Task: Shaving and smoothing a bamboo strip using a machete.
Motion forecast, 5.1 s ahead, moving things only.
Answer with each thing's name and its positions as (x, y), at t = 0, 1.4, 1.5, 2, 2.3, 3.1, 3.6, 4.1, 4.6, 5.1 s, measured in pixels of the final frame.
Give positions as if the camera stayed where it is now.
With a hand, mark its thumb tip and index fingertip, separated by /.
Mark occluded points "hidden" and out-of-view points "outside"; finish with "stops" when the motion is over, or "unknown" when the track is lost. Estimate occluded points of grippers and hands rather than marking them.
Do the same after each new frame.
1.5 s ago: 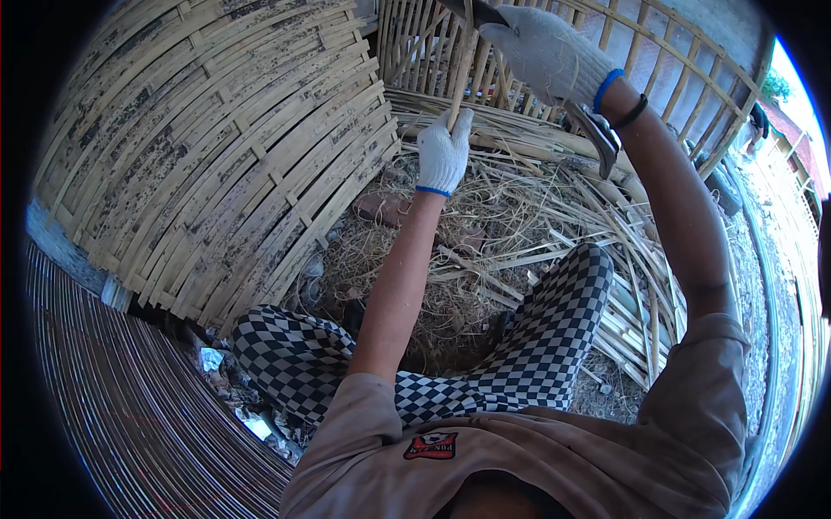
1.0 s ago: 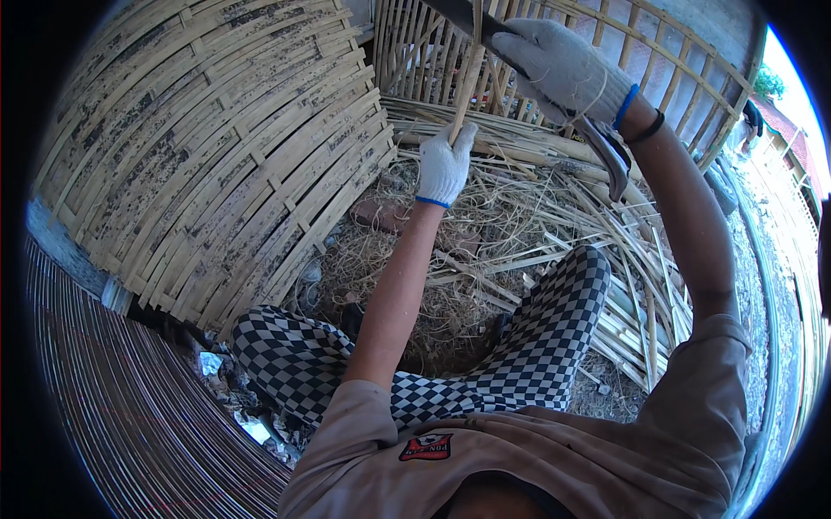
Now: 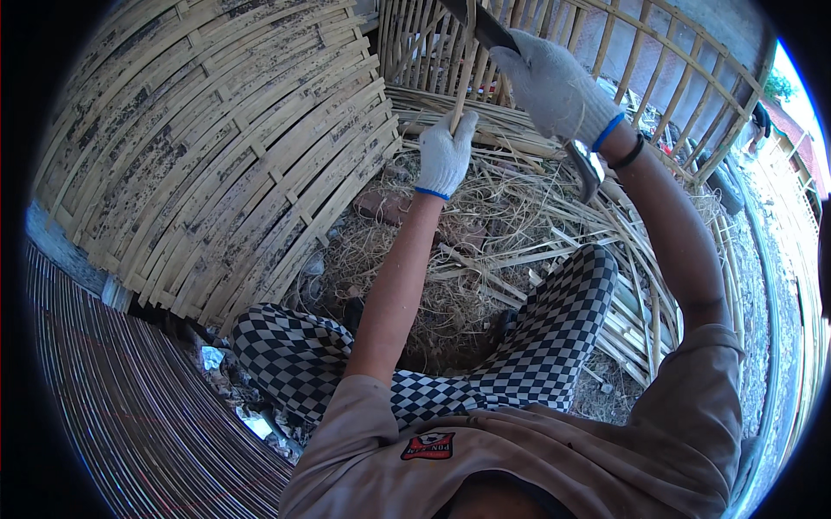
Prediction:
machete with dark blade: (491, 31) (486, 5) (485, 8) (469, 32) (448, 59) (422, 68) (399, 105) (410, 131) (407, 153) (410, 171)
long flat bamboo strip: (464, 75) (434, 75) (433, 76) (451, 85) (441, 86) (423, 88) (414, 88) (413, 91) (405, 96) (401, 103)
thin bamboo sliver: hidden hidden hidden (451, 23) (431, 32) (405, 48) (374, 59) (381, 63) (373, 69) (359, 87)
left hand: (472, 114)/(465, 129) (445, 151)/(445, 171) (446, 151)/(443, 175) (457, 160)/(450, 185) (451, 155)/(446, 178) (440, 149)/(438, 169) (427, 158)/(430, 177) (429, 178)/(428, 196) (425, 181)/(426, 195) (421, 183)/(421, 192)
right hand: (495, 40)/(506, 41) (458, 36)/(466, 37) (458, 35)/(465, 35) (489, 56)/(500, 61) (460, 85)/(473, 83) (443, 87)/(458, 79) (433, 120)/(433, 103) (427, 150)/(436, 144) (423, 171)/(430, 165) (422, 182)/(427, 177)

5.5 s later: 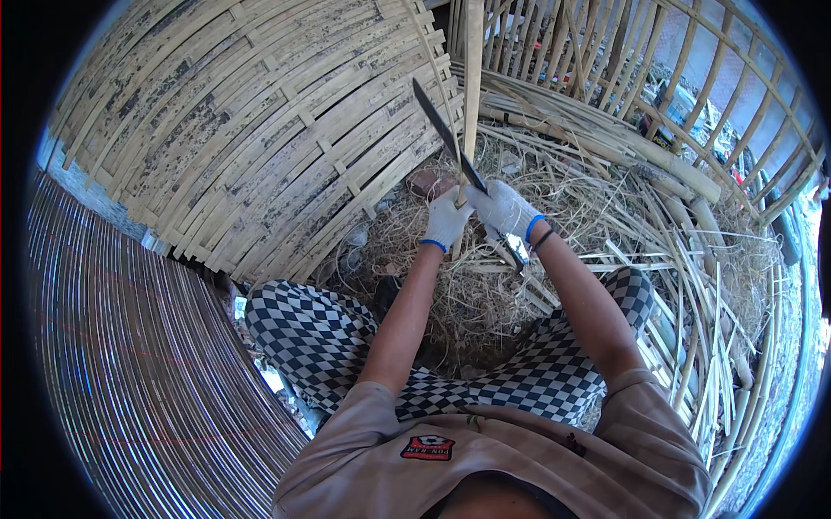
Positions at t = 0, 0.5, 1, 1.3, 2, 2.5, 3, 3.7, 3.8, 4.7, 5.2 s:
machete with dark blade: (467, 170) (479, 170) (475, 169) (467, 174) (460, 175) (449, 182) (453, 190) (463, 186) (464, 187) (450, 187) (471, 157)
long flat bamboo strip: (473, 84) (488, 91) (498, 96) (477, 91) (470, 101) (448, 103) (429, 98) (443, 98) (446, 95) (451, 105) (453, 113)
thin bamboo sliver: (428, 49) (450, 58) (415, 71) (407, 63) (436, 108) (417, 89) (400, 83) (425, 85) (429, 83) (404, 119) (425, 133)
left hand: (474, 202)/(468, 198) (475, 211)/(468, 200) (481, 207)/(474, 206) (462, 143)/(433, 126) (480, 24)/(464, 29) outside outside outside outside (439, 39)/(426, 21) (466, 43)/(446, 52)
right hand: (466, 195)/(474, 210) (469, 191)/(479, 215) (487, 192)/(501, 204) (479, 197)/(491, 211) (472, 201)/(480, 210) (458, 204)/(474, 216) (461, 225)/(467, 237) (474, 217)/(490, 238) (473, 219)/(490, 242) (464, 217)/(471, 244) (475, 196)/(487, 216)

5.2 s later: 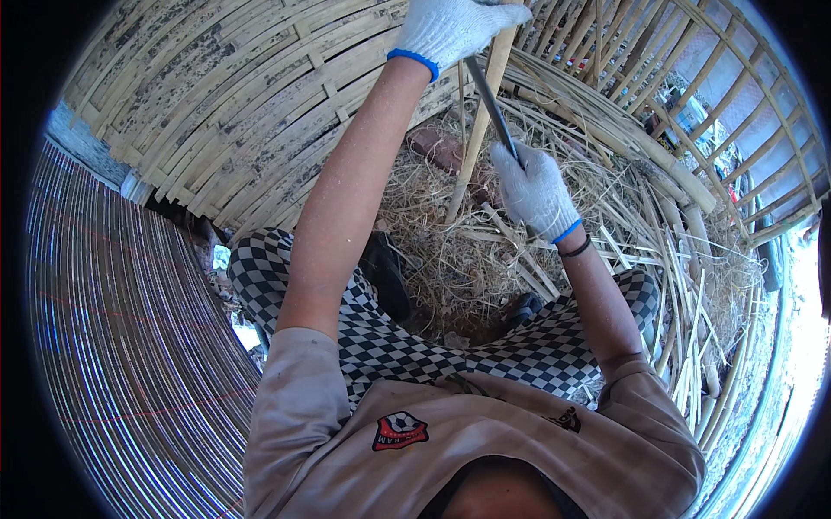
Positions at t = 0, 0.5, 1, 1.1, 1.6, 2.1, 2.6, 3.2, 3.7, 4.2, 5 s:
machete with dark blade: (497, 119) (458, 185) (460, 215) (460, 244) (461, 255) hidden hidden (454, 260) stops
long flat bamboo strip: (495, 70) (501, 83) (480, 94) (484, 86) (450, 67) (446, 29) (437, 1) (393, 39) (415, 29) (441, 56) (484, 121)
thin bamboo sliver: (461, 84) (465, 97) (448, 106) (448, 102) (408, 90) (378, 29) outside (530, 1) (458, 15) (579, 57) (444, 93)
left hand: (525, 5)/(498, 9) (538, 19)/(508, 28) (511, 6)/(483, 22) (516, 5)/(488, 24) outside/(448, 1) (432, 51)/(435, 52) (396, 83)/(422, 88) (439, 230)/(445, 233) (466, 240)/(462, 240) (464, 213)/(462, 222) (311, 112)/(309, 108)
right hand: (494, 159)/(500, 182) (461, 217)/(467, 231) (467, 236)/(475, 247) (463, 262)/(476, 268) (449, 271)/(467, 273) (416, 196)/(441, 166) (414, 196)/(417, 191) (482, 128)/(463, 118) (458, 144)/(445, 137) (482, 168)/(480, 167) (570, 119)/(571, 110)

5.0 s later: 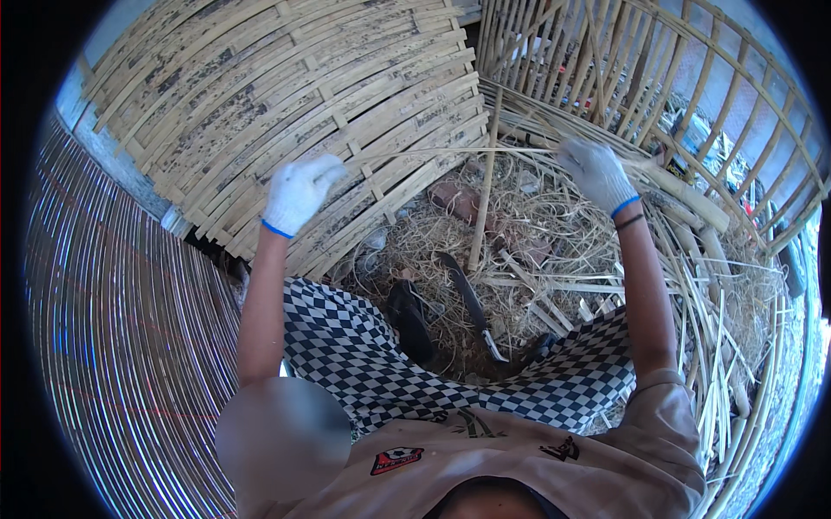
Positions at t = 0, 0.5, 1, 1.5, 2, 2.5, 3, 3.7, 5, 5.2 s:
long flat bamboo strip: (490, 175) (490, 175) (490, 175) (490, 175) (490, 175) (495, 150) (492, 149) (507, 138) (555, 106) (541, 101)
thin bamboo sliver: (448, 151) (457, 47) (450, 45) (635, 122) (594, 162) (575, 138) (575, 134) hidden hidden hidden
left hand: (337, 171)/(335, 167) (243, 156)/(243, 165) (289, 156)/(296, 172) (244, 126)/(221, 117) (429, 194)/(422, 199) (484, 237)/(470, 232) (480, 233)/(472, 234) (496, 224)/(491, 236) (498, 241)/(497, 252) (489, 211)/(485, 204)
right hand: (564, 162)/(565, 153) (630, 131)/(629, 135) (583, 146)/(580, 152) (724, 181)/(713, 184) (648, 204)/(648, 210) (602, 205)/(605, 212) (597, 205)/(599, 209) (573, 199)/(580, 203) (535, 143)/(532, 149) (530, 149)/(529, 155)

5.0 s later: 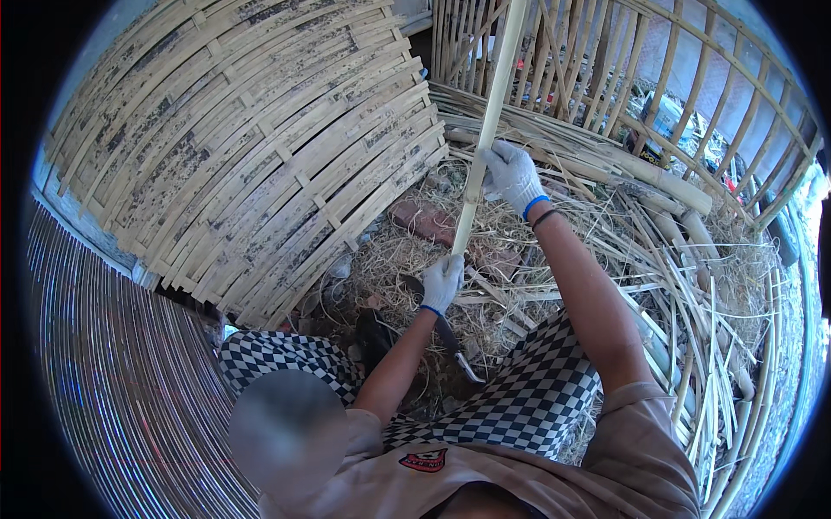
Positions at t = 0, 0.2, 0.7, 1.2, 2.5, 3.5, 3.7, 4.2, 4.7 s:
machete with dark blade: (445, 333) (445, 333) (445, 333) (445, 333) (406, 237) (289, 90) (288, 92) (287, 111) (286, 125)
long flat bamboo strip: (493, 110) (473, 108) (380, 110) (325, 99) (246, 98) (265, 94) (267, 94) (241, 97) (228, 106)
left hand: (460, 260)/(460, 271) (444, 231)/(441, 223) outside unknown
right hand: (483, 152)/(481, 159) (477, 160)/(479, 166) (439, 192)/(442, 193) (405, 235)/(425, 219) (406, 291)/(408, 287) (292, 119)/(306, 107) (294, 120)/(308, 109) (301, 139)/(310, 134) (296, 162)/(308, 150)

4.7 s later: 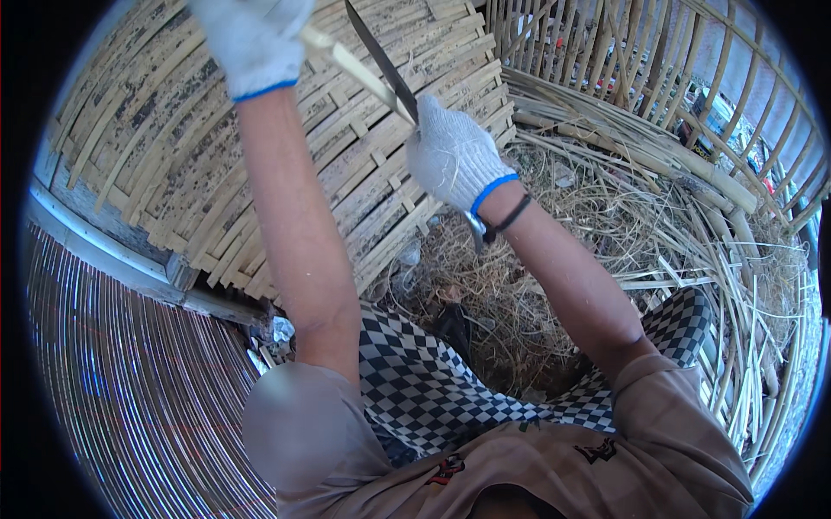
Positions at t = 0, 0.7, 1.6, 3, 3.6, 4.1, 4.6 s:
machete with dark blade: (403, 91) (448, 102) (458, 116) (485, 168) (460, 156) (464, 159) (469, 177)
long flat bamboo strip: (340, 54) (421, 71) (422, 67) (444, 84) (423, 90) (416, 81) (414, 94)
left hand: outside outside/(394, 16) outside/(364, 4) outside/(373, 2) outside/(348, 10) outside/(339, 2) outside
right hand: (417, 137)/(430, 123) (460, 148)/(470, 135) (460, 165)/(469, 153) (489, 209)/(496, 200) (477, 202)/(480, 192) (483, 207)/(486, 198) (487, 218)/(491, 213)

